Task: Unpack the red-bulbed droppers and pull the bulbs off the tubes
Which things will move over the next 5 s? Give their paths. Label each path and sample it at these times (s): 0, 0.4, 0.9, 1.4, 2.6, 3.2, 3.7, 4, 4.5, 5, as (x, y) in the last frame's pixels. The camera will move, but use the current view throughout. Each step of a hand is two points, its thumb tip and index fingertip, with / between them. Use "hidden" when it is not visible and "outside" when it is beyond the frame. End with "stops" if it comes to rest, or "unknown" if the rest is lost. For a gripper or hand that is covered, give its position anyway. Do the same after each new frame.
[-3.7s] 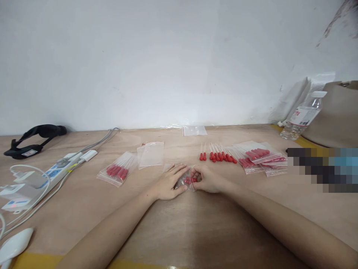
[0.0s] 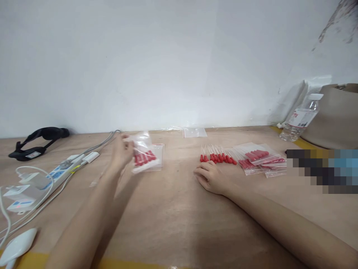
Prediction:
clear zip bag: hidden (183, 173) (189, 186) (183, 184) (180, 190) (180, 192) stops
right hand: (199, 176)/(195, 174) (200, 176)/(193, 174) (201, 176)/(200, 177) (199, 181)/(200, 184) (199, 180)/(197, 183) (199, 179)/(199, 182) (200, 180)/(201, 185) (199, 180)/(199, 184) (197, 177)/(197, 180) (198, 178)/(198, 183)

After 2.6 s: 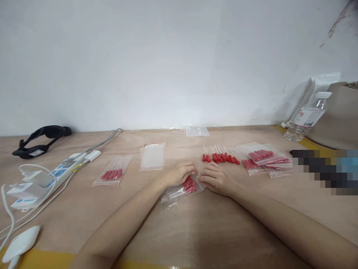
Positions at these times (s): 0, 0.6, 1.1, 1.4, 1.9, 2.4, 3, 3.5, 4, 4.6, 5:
clear zip bag: (182, 190) (182, 191) (183, 191) (183, 192) (183, 192) (183, 193) (183, 193) (183, 191) (181, 183) (186, 184) (186, 179)
left hand: (194, 171)/(197, 177) (195, 175)/(195, 178) (194, 174)/(193, 177) (193, 175)/(193, 177) (194, 175)/(196, 176) (194, 177)/(191, 182) (194, 177)/(191, 185) (193, 177)/(194, 183) (187, 168)/(191, 171) (183, 195)/(186, 173) (185, 187)/(188, 169)
right hand: (201, 179)/(200, 183) (201, 178)/(202, 181) (202, 179)/(204, 185) (201, 180)/(201, 184) (199, 177)/(200, 179) (200, 177)/(200, 182) (201, 179)/(201, 184) (200, 180)/(197, 183) (202, 181)/(204, 185) (202, 178)/(196, 181) (196, 186)/(193, 175)

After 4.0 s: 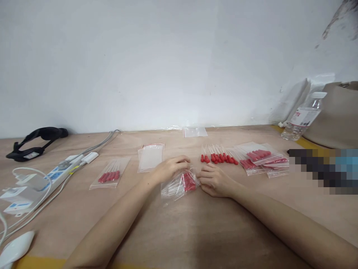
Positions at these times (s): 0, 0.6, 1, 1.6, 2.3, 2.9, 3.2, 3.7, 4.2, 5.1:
bunch of red-bulbed droppers: hidden hidden hidden (189, 180) (201, 165) (209, 154) (204, 155) hidden hidden hidden
bunch of red-bulbed droppers: hidden hidden hidden hidden (185, 181) (185, 181) (185, 181) (185, 181) (188, 176) (212, 140)
left hand: (186, 169)/(189, 172) (182, 196)/(184, 175) (183, 188)/(187, 170) (183, 187)/(187, 174) (181, 183)/(183, 172) (181, 183)/(184, 172) (182, 184)/(184, 172) (181, 184)/(184, 171) (181, 183)/(183, 170) (177, 176)/(176, 171)
right hand: (201, 182)/(202, 186) (200, 179)/(195, 182) (194, 187)/(192, 176) (193, 188)/(191, 181) (207, 161)/(205, 160) (208, 155)/(204, 151) (206, 156)/(204, 154) (192, 182)/(189, 180) (193, 181)/(190, 179) (216, 141)/(216, 139)

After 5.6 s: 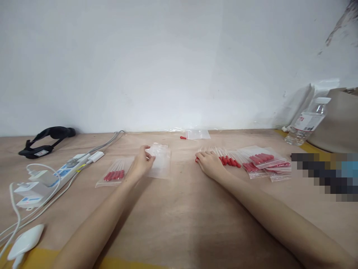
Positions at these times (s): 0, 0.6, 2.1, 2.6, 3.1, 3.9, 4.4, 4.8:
clear zip bag: (115, 172) (115, 172) (115, 172) (118, 171) (134, 189) (200, 183) (202, 185) (209, 191)
left hand: (155, 158)/(151, 149) (187, 144)/(188, 139) (188, 169)/(190, 164) (120, 171)/(109, 171) (131, 191)/(130, 185) (189, 181)/(186, 175) (192, 181)/(189, 177) (195, 184)/(192, 181)
right hand: (198, 159)/(197, 159) (207, 179)/(205, 178) (211, 175)/(208, 175) (211, 175)/(208, 175) (208, 178)/(204, 175) (207, 186)/(203, 182) (195, 172)/(185, 174) (189, 175)/(189, 178)

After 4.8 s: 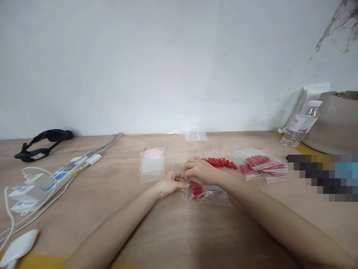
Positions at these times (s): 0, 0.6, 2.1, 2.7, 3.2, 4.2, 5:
clear zip bag: (205, 194) (205, 195) (205, 197) (202, 188) (202, 185) stops
bunch of red-bulbed droppers: hidden hidden hidden hidden (199, 182) (187, 178) (186, 156)
left hand: (193, 187)/(190, 183) (192, 182)/(191, 182) (185, 181)/(187, 185) (182, 182)/(185, 178) (193, 184)/(198, 181) (187, 179)/(188, 179) (188, 160)/(190, 156)
right hand: (187, 178)/(187, 181) (194, 176)/(193, 180) (193, 180)/(191, 184) (210, 193)/(210, 184) (209, 189)/(204, 182) stops

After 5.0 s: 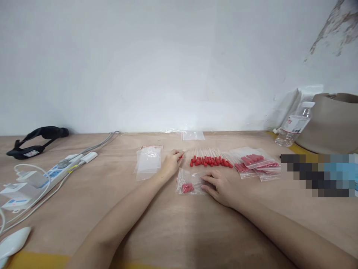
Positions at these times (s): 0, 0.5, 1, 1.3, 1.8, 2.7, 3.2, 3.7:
bunch of red-bulbed droppers: (191, 188) (191, 188) (191, 188) (191, 188) (188, 185) (151, 145) (180, 160) (182, 159)
left hand: (184, 159)/(186, 155) (188, 161)/(185, 157) (180, 182)/(183, 184) (189, 194)/(192, 179) (186, 190)/(189, 186) (149, 149)/(150, 145) (181, 164)/(184, 161) (178, 164)/(181, 159)

